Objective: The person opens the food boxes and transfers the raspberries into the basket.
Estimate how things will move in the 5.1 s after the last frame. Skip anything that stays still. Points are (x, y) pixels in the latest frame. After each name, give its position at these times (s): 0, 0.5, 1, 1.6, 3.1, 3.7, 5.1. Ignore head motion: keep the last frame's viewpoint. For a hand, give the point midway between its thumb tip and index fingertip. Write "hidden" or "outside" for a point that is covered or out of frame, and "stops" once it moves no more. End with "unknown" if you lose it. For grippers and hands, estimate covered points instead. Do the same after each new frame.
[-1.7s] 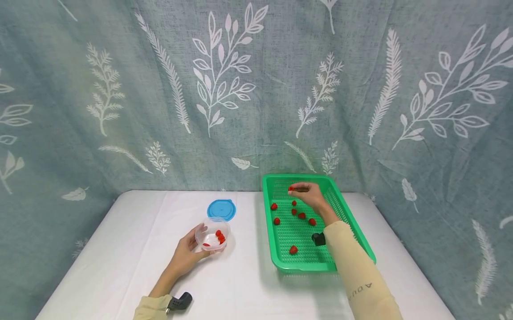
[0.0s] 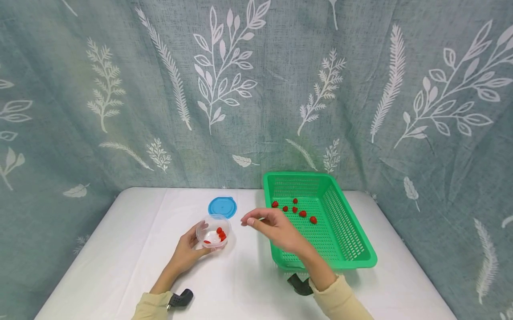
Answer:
right hand: (252, 220) (233, 242) (229, 233) (228, 226) (222, 229) (221, 230) (221, 235)

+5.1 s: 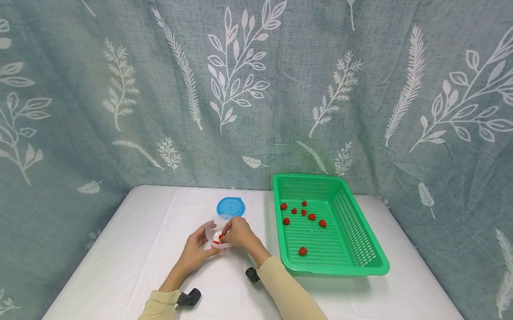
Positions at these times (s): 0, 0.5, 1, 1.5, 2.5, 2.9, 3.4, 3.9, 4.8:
small red raspberry: (222, 236) (221, 232) (221, 221) (222, 213) (238, 202) (252, 195) (280, 183) (299, 180) (305, 186)
right hand: (230, 235) (227, 232) (228, 219) (228, 212) (241, 203) (256, 196) (283, 184) (302, 179) (307, 186)

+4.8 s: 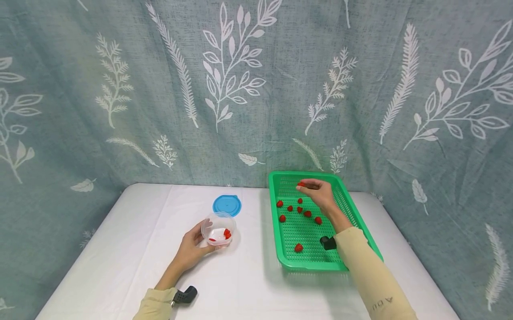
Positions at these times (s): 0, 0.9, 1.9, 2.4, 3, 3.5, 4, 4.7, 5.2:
small red raspberry: (301, 184) (306, 186) (307, 196) (307, 201) stops
right hand: (303, 184) (308, 184) (283, 184) (248, 219) (235, 224) (232, 222) (234, 226) (231, 230) (230, 226)

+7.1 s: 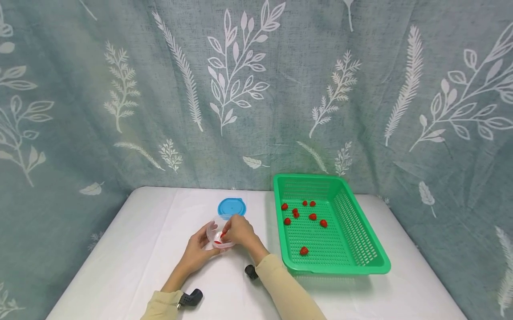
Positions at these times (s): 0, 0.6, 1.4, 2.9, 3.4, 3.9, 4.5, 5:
small red raspberry: (224, 235) (221, 226) (218, 215) (258, 201) (280, 190) (296, 183) (308, 188) (312, 192)
right hand: (231, 234) (230, 226) (224, 214) (261, 203) (282, 192) (298, 183) (309, 187) (313, 191)

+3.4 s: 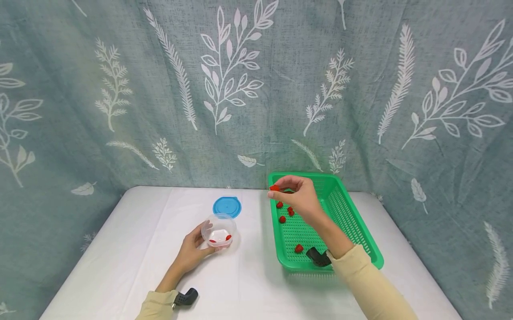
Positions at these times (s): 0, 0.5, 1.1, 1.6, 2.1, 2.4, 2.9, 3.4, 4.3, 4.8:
small red raspberry: (274, 188) (290, 181) (302, 186) (306, 190) (294, 225) stops
right hand: (277, 190) (292, 181) (304, 185) (308, 189) (308, 189) (306, 183) (273, 205) (232, 238) (227, 222) (225, 229)

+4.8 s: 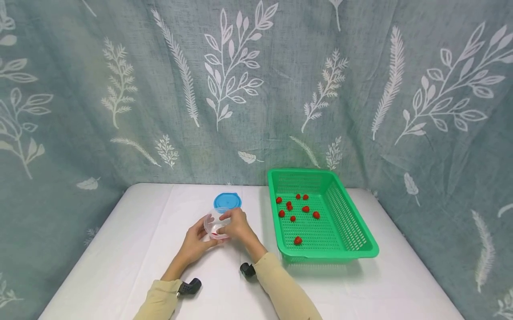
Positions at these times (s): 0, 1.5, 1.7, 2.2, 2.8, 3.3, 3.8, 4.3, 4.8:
small red raspberry: hidden hidden hidden hidden (220, 224) (221, 210) (221, 206) (238, 192) (275, 166)
right hand: (226, 223) (226, 230) (226, 230) (228, 231) (225, 226) (226, 211) (225, 206) (243, 194) (278, 169)

